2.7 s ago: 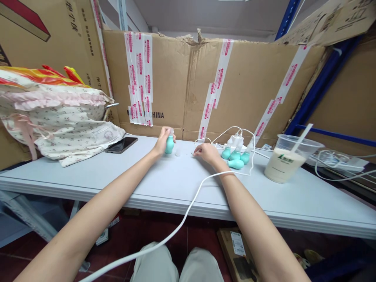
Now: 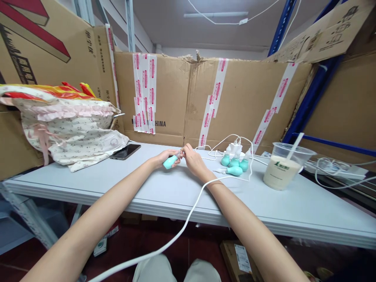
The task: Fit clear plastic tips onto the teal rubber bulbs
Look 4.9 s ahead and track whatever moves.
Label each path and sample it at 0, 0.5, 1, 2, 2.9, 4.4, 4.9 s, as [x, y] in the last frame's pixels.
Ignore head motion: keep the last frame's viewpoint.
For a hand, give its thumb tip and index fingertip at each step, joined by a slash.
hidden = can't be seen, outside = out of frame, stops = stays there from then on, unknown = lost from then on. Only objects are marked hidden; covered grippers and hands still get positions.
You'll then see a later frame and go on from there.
teal rubber bulb: [170, 162] [167, 158] [167, 158] [177, 159] [168, 157] [170, 161] [170, 161]
teal rubber bulb: [235, 171] [235, 171] [235, 171] [235, 171] [235, 171] [207, 151] [197, 147]
left hand: [180, 152]/[180, 157] [175, 146]/[177, 152] [176, 146]/[177, 152] [184, 157]/[184, 160] [167, 151]/[166, 149] [184, 121]/[185, 124] [190, 141]/[193, 130]
right hand: [182, 154]/[180, 155] [191, 151]/[191, 153] [183, 162]/[185, 162] [184, 154]/[183, 150] [183, 157]/[184, 154] [207, 145]/[205, 141] [191, 137]/[191, 135]

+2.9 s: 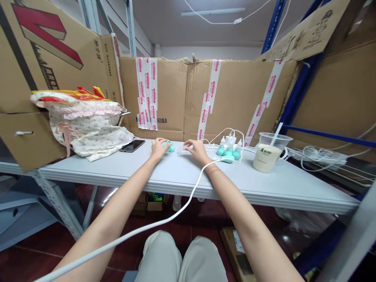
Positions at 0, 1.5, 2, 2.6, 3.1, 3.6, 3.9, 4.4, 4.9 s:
teal rubber bulb: [228, 158] [203, 142] [195, 138] [184, 134] [182, 130] [183, 132] [184, 133] [183, 142] [179, 144]
clear plastic tip: hidden hidden hidden [185, 132] [183, 127] [184, 124] [188, 130] hidden hidden
left hand: [170, 143]/[168, 142] [183, 116]/[184, 119] [189, 134]/[191, 124] [190, 133]/[189, 125] [186, 131]/[186, 123] [188, 128]/[188, 125] [191, 135]/[190, 136] [189, 143]/[185, 146] [188, 144]/[184, 147]
right hand: [183, 147]/[184, 145] [204, 136]/[202, 134] [189, 130]/[189, 129] [196, 127]/[193, 127] [193, 138]/[193, 136] [196, 155]/[195, 151] [193, 130]/[194, 127] [190, 138]/[189, 139] [188, 139]/[189, 139]

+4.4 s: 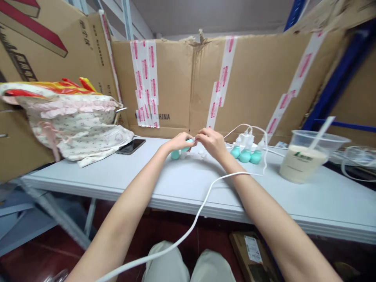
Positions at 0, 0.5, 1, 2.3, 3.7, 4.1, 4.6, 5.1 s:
teal rubber bulb: [187, 145] [182, 147] [187, 141] [187, 143] [179, 131] [180, 131] [186, 135] [186, 133]
clear plastic tip: hidden hidden hidden hidden [184, 125] [186, 126] [193, 133] [188, 143]
left hand: [196, 145]/[190, 149] [194, 147]/[188, 150] [193, 144]/[191, 147] [194, 147]/[191, 148] [188, 129]/[184, 134] [190, 131]/[186, 134] [193, 138]/[191, 136] [192, 134]/[187, 140]
right hand: [196, 139]/[195, 140] [194, 139]/[195, 139] [195, 138]/[195, 138] [194, 140]/[195, 140] [192, 156]/[192, 157] [193, 150]/[192, 149] [192, 136]/[191, 133] [192, 134]/[188, 131]

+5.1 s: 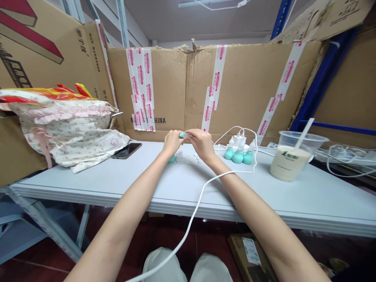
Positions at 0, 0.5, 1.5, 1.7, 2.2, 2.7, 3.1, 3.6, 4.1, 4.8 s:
teal rubber bulb: [182, 136] [163, 134] [161, 153] stops
teal rubber bulb: [229, 154] [229, 154] [229, 154] [228, 154] [215, 140] [182, 141] [180, 137] [185, 141] [182, 138] [181, 138]
small white cap: hidden hidden hidden hidden hidden [192, 138] [194, 128] [195, 133] [190, 134] [189, 134]
clear plastic tip: [184, 146] [179, 156] stops
left hand: [188, 136]/[184, 143] [166, 124]/[163, 127] [164, 153]/[162, 147] [164, 152]/[162, 148] [172, 133]/[170, 130] [189, 145]/[184, 151] [188, 136]/[185, 143] [189, 138]/[194, 131] [185, 135]/[187, 134] [185, 135]/[187, 132]
right hand: [187, 136]/[184, 134] [181, 156]/[180, 151] [227, 137]/[227, 136] [231, 140]/[232, 140] [218, 130]/[218, 131] [189, 138]/[189, 136] [194, 129]/[195, 129] [196, 129]/[191, 132] [191, 135]/[191, 133] [190, 135]/[190, 133]

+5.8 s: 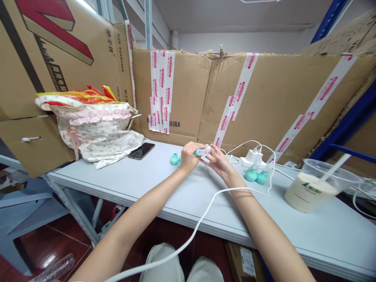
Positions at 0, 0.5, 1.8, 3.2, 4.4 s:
teal rubber bulb: [199, 152] [183, 150] [156, 169] [156, 169] [151, 168]
left hand: [205, 150]/[207, 147] [191, 149]/[188, 148] [143, 147]/[142, 146] [144, 140]/[143, 140] [159, 167]/[155, 165]
right hand: [211, 149]/[207, 146] [214, 153]/[213, 150] [220, 173]/[219, 170] [223, 175]/[218, 170] [224, 174]/[219, 171]

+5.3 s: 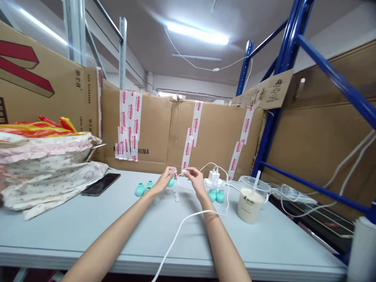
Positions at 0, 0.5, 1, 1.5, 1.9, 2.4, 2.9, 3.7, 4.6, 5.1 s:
teal rubber bulb: [171, 181] [172, 185] [172, 187] [173, 185] [174, 184] [174, 182] [171, 177] hidden [179, 190] [178, 189]
small white cap: [184, 172] [181, 174] [180, 178] [182, 181] [181, 186] [183, 174] [181, 175] [181, 189] [188, 182] [185, 178]
left hand: [175, 172]/[176, 172] [178, 178]/[181, 179] [178, 181]/[181, 182] [179, 184]/[179, 187] [178, 187]/[179, 191] [180, 182]/[183, 170] [176, 178]/[177, 172] [171, 186]/[172, 189] [184, 191]/[182, 193] [186, 188]/[184, 180]
right hand: [185, 172]/[185, 171] [181, 175]/[181, 173] [180, 179]/[181, 177] [180, 183]/[184, 184] [180, 187]/[184, 188] [182, 175]/[182, 173] [181, 174]/[181, 173] [179, 189]/[183, 198] [188, 178]/[193, 189] [185, 181]/[182, 178]

